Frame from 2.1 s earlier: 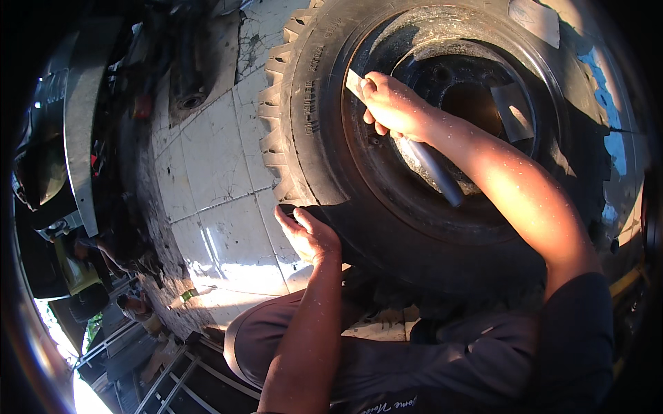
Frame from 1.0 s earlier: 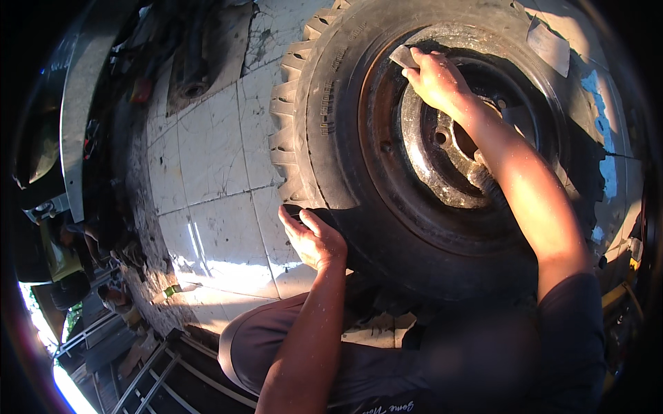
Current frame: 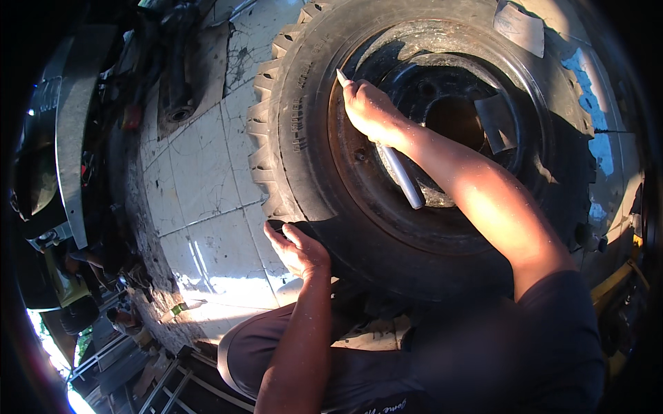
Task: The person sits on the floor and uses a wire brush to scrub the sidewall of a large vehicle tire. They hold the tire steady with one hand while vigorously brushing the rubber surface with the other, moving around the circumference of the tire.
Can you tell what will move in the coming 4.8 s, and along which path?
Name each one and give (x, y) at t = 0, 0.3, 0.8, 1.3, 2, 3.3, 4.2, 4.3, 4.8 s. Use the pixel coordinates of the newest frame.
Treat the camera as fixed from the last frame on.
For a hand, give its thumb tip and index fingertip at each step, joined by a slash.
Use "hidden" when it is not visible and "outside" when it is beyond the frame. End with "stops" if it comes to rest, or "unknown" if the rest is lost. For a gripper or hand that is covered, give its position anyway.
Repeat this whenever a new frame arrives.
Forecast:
metal scraper with gray handle: (380, 143) (379, 139) (382, 139) (385, 126) (384, 123) (375, 99) (379, 118) (384, 117) (397, 110)
right hand: (341, 97)/(350, 93) (346, 77)/(351, 82) (354, 81)/(355, 89) (351, 102)/(361, 86) (358, 77)/(362, 89) (348, 32)/(350, 57) (365, 68)/(365, 67) (353, 67)/(359, 75) (365, 67)/(366, 69)

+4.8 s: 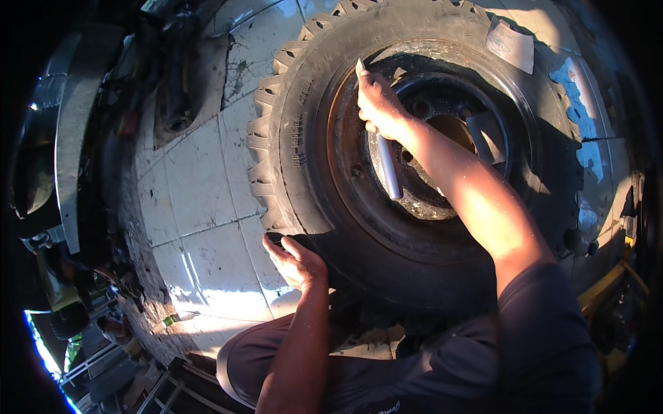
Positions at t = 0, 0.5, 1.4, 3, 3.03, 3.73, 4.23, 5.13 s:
metal scraper with gray handle: (378, 132) (365, 166) (369, 173) (372, 184) (371, 187) (371, 186) (349, 164) (365, 172)
right hand: (348, 93)/(349, 93) (335, 109)/(335, 122) (337, 113)/(337, 132) (339, 149)/(343, 142) (338, 152)/(343, 145) (336, 149)/(340, 144) (309, 123)/(315, 119) (327, 134)/(335, 131)

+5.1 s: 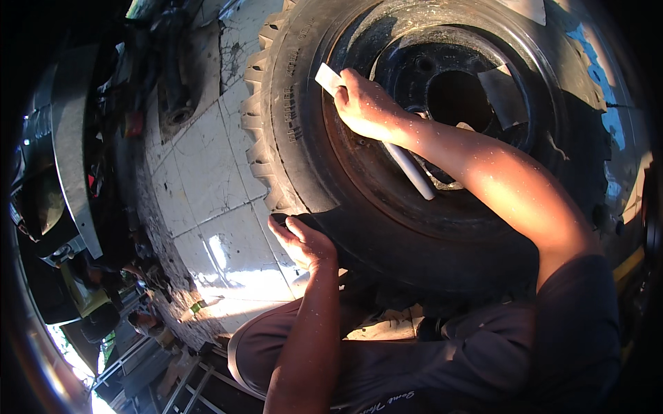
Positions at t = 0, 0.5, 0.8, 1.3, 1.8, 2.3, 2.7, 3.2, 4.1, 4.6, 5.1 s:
metal scraper with gray handle: (380, 136) (387, 157) (386, 143) (386, 146) (383, 147) (386, 145) (389, 153) (396, 152) (396, 162) (395, 160) (400, 176)
right hand: (334, 96)/(343, 93) (357, 126)/(361, 119) (350, 121)/(355, 114) (342, 94)/(352, 89) (349, 111)/(356, 106) (353, 128)/(354, 120) (337, 125)/(342, 117) (347, 108)/(353, 108) (353, 134)/(352, 126) (350, 144)/(352, 136) (367, 154)/(368, 146)

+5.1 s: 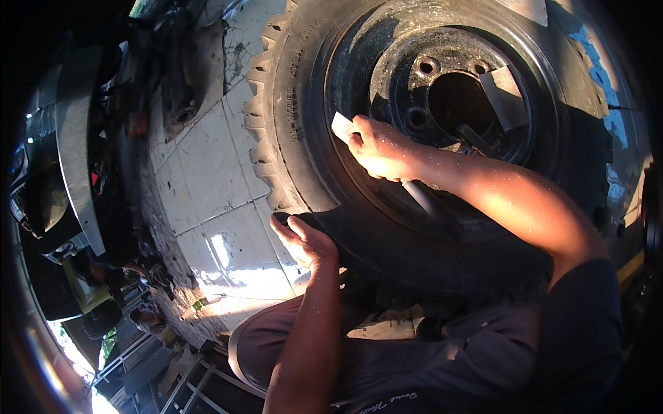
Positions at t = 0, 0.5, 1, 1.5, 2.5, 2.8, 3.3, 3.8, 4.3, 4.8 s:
metal scraper with gray handle: (399, 177) (476, 136) (523, 110) stops
wooden-handled wire brush: (483, 147) (483, 147) (483, 147) (505, 188) (375, 232) (355, 165) (346, 181) (354, 190) (353, 148) (368, 77)
right hand: (367, 155)/(368, 148) (425, 85)/(434, 97) (490, 93)/(482, 64) (517, 201)/(517, 169) (422, 236)/(412, 193) (370, 154)/(370, 115) (364, 187)/(376, 138) (361, 195)/(366, 144) (353, 150)/(358, 106) (357, 83)/(370, 49)

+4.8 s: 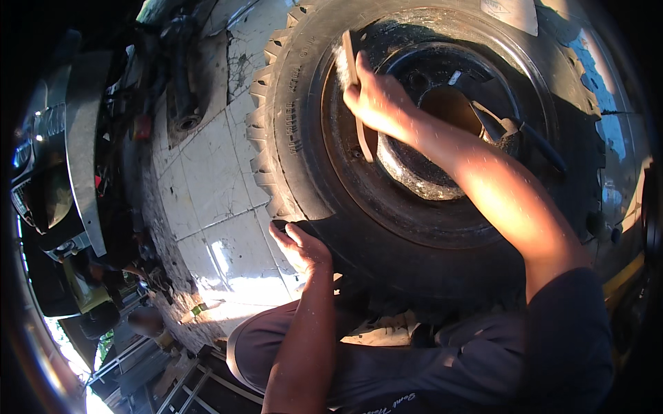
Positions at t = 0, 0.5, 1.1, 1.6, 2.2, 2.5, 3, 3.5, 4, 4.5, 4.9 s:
wooden-handled wire brush: (356, 95) (339, 127) (390, 210) (384, 198) (421, 229) (414, 224) (451, 221) (482, 226) (460, 244) (456, 244) (396, 213)
right hand: (348, 100)/(361, 66) (336, 126)/(347, 87) (394, 220)/(370, 181) (391, 210)/(365, 173) (443, 248)/(406, 213) (430, 242)/(398, 207) (467, 238)/(433, 216) (504, 243)/(464, 221) (468, 267)/(442, 230) (466, 272)/(443, 231) (409, 232)/(381, 195)

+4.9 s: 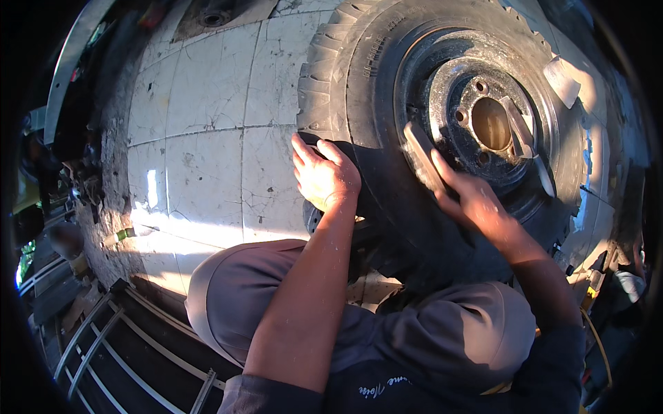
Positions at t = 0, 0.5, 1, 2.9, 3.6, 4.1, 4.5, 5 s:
wooden-handled wire brush: (436, 174) (429, 144) (431, 122) (473, 147) stops
right hand: (440, 196)/(436, 151) (424, 162)/(424, 118) (415, 132)/(422, 94) (445, 160)/(414, 127) (449, 161)/(416, 143) (451, 158)/(418, 140) (448, 157)/(418, 142) (438, 183)/(414, 144)

